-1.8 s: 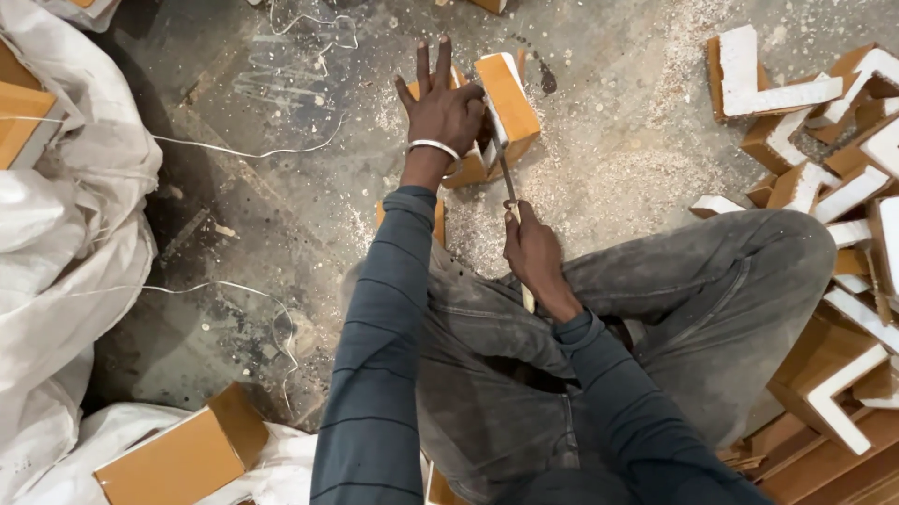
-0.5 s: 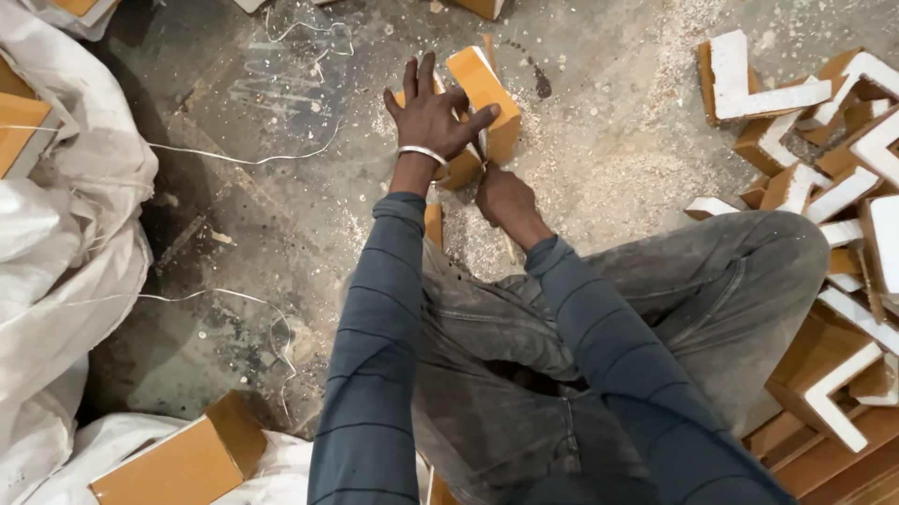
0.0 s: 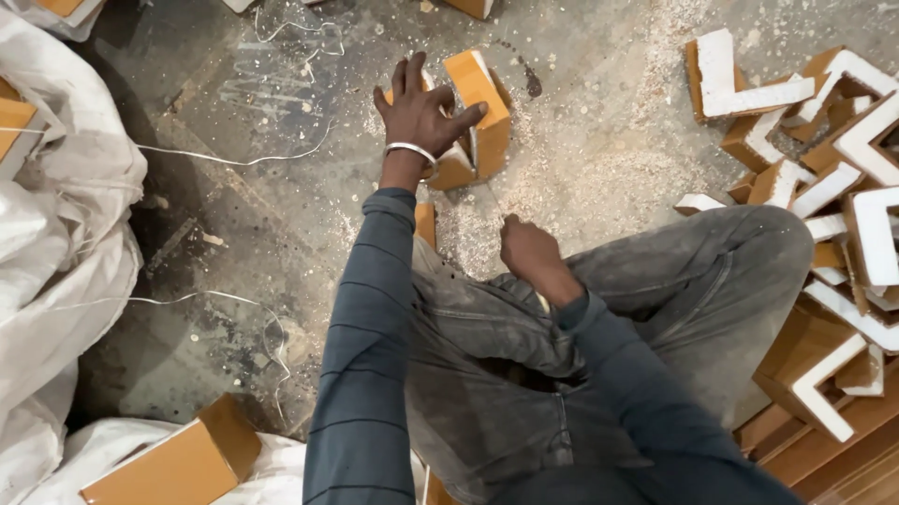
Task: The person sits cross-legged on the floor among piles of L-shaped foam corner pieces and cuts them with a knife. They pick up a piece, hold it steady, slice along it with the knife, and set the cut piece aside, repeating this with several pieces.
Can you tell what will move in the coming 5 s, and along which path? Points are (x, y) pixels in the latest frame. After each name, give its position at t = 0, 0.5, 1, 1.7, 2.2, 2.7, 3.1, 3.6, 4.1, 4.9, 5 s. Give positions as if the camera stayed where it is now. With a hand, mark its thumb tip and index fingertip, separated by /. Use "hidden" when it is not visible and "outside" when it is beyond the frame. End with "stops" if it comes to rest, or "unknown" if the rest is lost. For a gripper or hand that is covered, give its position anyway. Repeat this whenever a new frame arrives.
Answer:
knife with pale handle: (517, 245) (503, 239) (513, 238) (513, 238) (513, 238) (513, 238) (513, 238) (513, 238) (501, 213) stops
brown and white foam corner piece: (435, 140) (427, 140) (433, 137) (414, 136) (417, 126) (469, 125) (475, 110) outside outside stops
narrow L-shaped foam piece: (480, 107) (473, 108) (510, 96) outside outside stops
brown and white foam corner piece: (14, 133) (14, 133) (14, 133) (14, 133) (14, 133) (14, 133) (14, 133) (14, 133) (14, 133) (132, 235) (157, 288)
white woven sack: (59, 238) (59, 238) (59, 238) (59, 238) (59, 238) (59, 238) (59, 238) (59, 238) (59, 238) outside outside
brown and white foam corner piece: hidden hidden hidden hidden hidden outside outside outside outside (116, 116) (217, 160)
left hand: (482, 108)/(450, 113) (470, 106)/(439, 115) (439, 112)/(435, 107) (427, 125)/(402, 67) (408, 113)/(383, 83) (455, 129)/(399, 73) (454, 101)/(383, 59) (390, 85)/(353, 72) (328, 55)/(301, 46) (261, 258)/(253, 252) (285, 286)/(279, 282)
right hand: (504, 228)/(510, 227) (495, 226)/(499, 218) (509, 179)/(528, 137) outside (815, 183)/outside (504, 131)/(511, 105) (505, 146)/(515, 109) outside (532, 253)/(529, 211) (523, 243)/(526, 205) (520, 241)/(525, 205)

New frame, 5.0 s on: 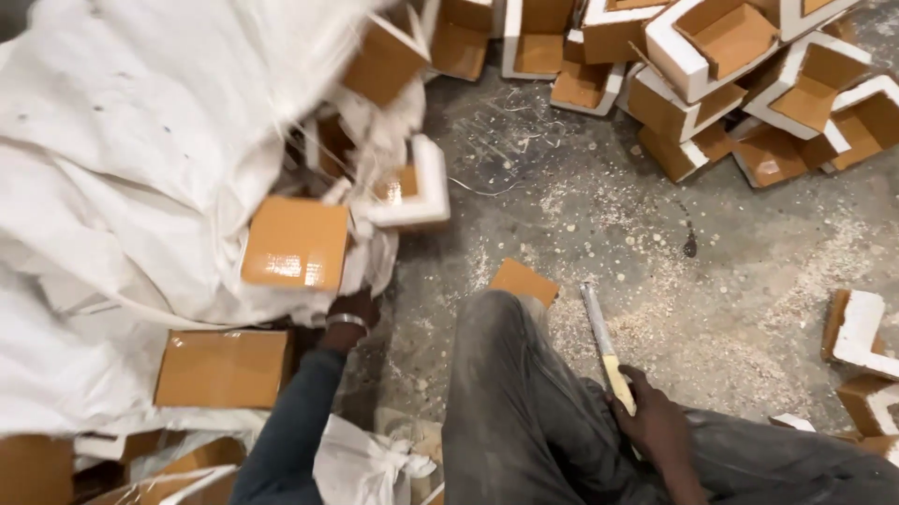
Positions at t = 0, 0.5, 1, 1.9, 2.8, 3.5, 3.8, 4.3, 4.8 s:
knife with pale handle: (610, 358) (608, 363) (610, 370) (695, 394) (736, 354) (682, 355) (666, 358) (656, 360) (639, 350)
brown and white foam corner piece: (295, 244) (273, 288) (290, 271) (641, 298) (619, 287) (610, 274) stops
white woven sack: (155, 154) (279, 156) stops
brown and white foam corner piece: (407, 189) (427, 242) stops
left hand: (373, 305)/(369, 299) (398, 332)/(375, 298) (300, 280)/(244, 261) (610, 290)/(627, 254) (597, 313)/(610, 293) (604, 301)/(609, 286) (605, 303)/(610, 286) (605, 309)/(611, 289) (608, 310)/(612, 292)
right hand: (606, 394)/(623, 367) (606, 394)/(621, 362) (601, 407)/(619, 373) (680, 379)/(684, 366) (689, 383)/(701, 361) (659, 376)/(673, 361) (655, 370)/(643, 355) (643, 367)/(647, 357) (626, 360)/(643, 339)

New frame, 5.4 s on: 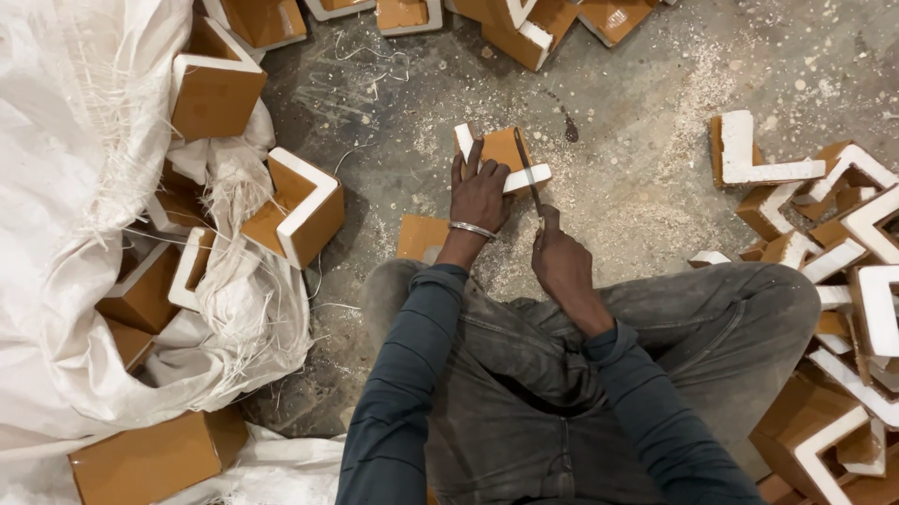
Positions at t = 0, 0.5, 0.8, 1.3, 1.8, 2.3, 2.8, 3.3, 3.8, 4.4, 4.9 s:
knife with pale handle: (542, 217) (541, 218) (540, 217) (535, 218) (528, 207) (523, 196) (522, 200) (522, 199) (523, 212) (540, 251) (542, 272)
brown and white foam corner piece: (497, 160) (499, 160) (498, 159) (494, 159) (491, 159) (489, 157) (487, 158) (485, 155) (484, 157) (497, 214) (496, 206)
left hand: (511, 193)/(506, 174) (510, 195)/(506, 174) (508, 195)/(505, 175) (510, 195)/(500, 181) (509, 188)/(499, 180) (507, 184)/(499, 180) (511, 187)/(499, 179) (512, 184)/(501, 177) (510, 185)/(500, 172) (521, 214)/(511, 168) (553, 175)/(517, 171)
right hand: (538, 233)/(546, 207) (537, 233)/(545, 212) (539, 234)/(546, 215) (539, 238)/(547, 214) (526, 220)/(538, 191) (519, 206)/(527, 190) (522, 218)/(529, 200) (518, 208)/(526, 194) (517, 218)/(526, 209) (536, 258)/(541, 249) (539, 277)/(550, 266)

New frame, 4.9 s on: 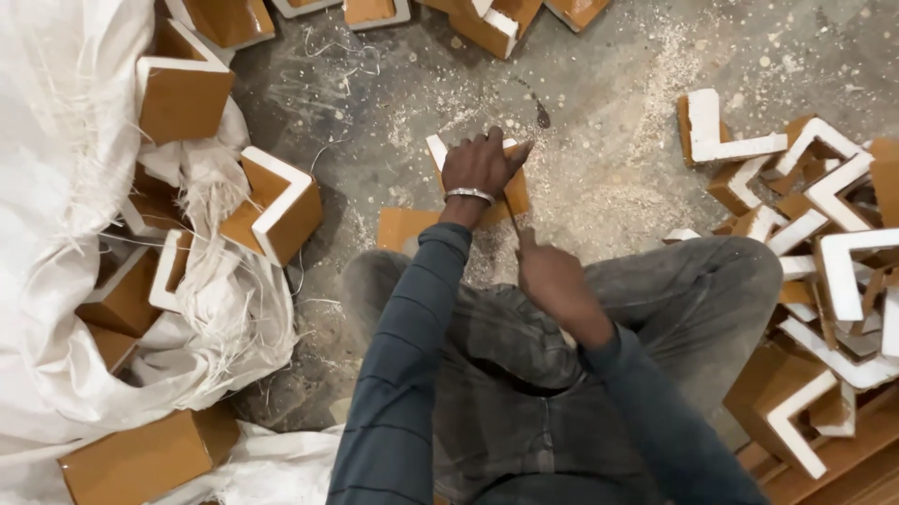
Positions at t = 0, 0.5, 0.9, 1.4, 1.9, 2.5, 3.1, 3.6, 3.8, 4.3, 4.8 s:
knife with pale handle: (523, 244) (517, 215) (517, 205) (520, 202) (516, 206) (529, 241) (527, 248) (530, 256) (509, 210) (521, 255) (523, 247)
brown and white foam corner piece: (475, 180) (476, 172) (479, 167) (485, 164) (484, 166) (483, 165) (482, 168) (479, 168) (480, 166) (479, 176) (473, 175)
left hand: (530, 145)/(494, 144) (531, 135)/(495, 142) (529, 126)/(494, 138) (529, 119)/(495, 131) (520, 111)/(488, 127) (511, 105)/(482, 127) (513, 108)/(481, 126) (514, 108)/(481, 130) (511, 102)/(481, 121) (506, 112)/(477, 125) (504, 108)/(473, 134)
right hand: (520, 249)/(530, 238) (518, 227)/(519, 197) (514, 212)/(518, 199) (518, 219)/(521, 204) (514, 222)/(519, 204) (524, 247)/(531, 227) (527, 267)/(529, 245) (525, 272)/(531, 255) (508, 230)/(511, 215) (524, 271)/(528, 253) (517, 266)/(525, 252)

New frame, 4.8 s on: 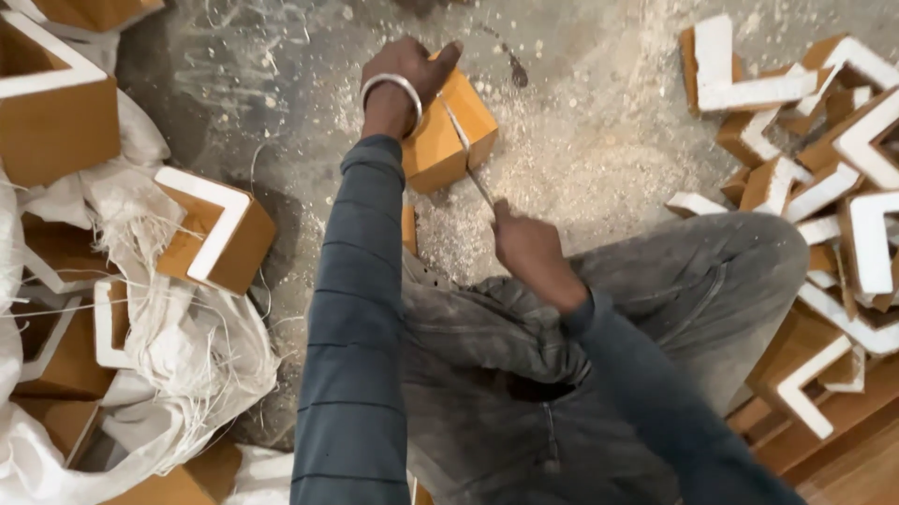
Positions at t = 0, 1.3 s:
knife with pale handle: (499, 213) (519, 271)
brown and white foam corner piece: (433, 135) (427, 189)
narrow L-shaped foam piece: (471, 112) (504, 156)
left hand: (457, 46)/(426, 83) (426, 102)/(427, 105)
right hand: (496, 230)/(503, 213) (505, 217)/(512, 177)

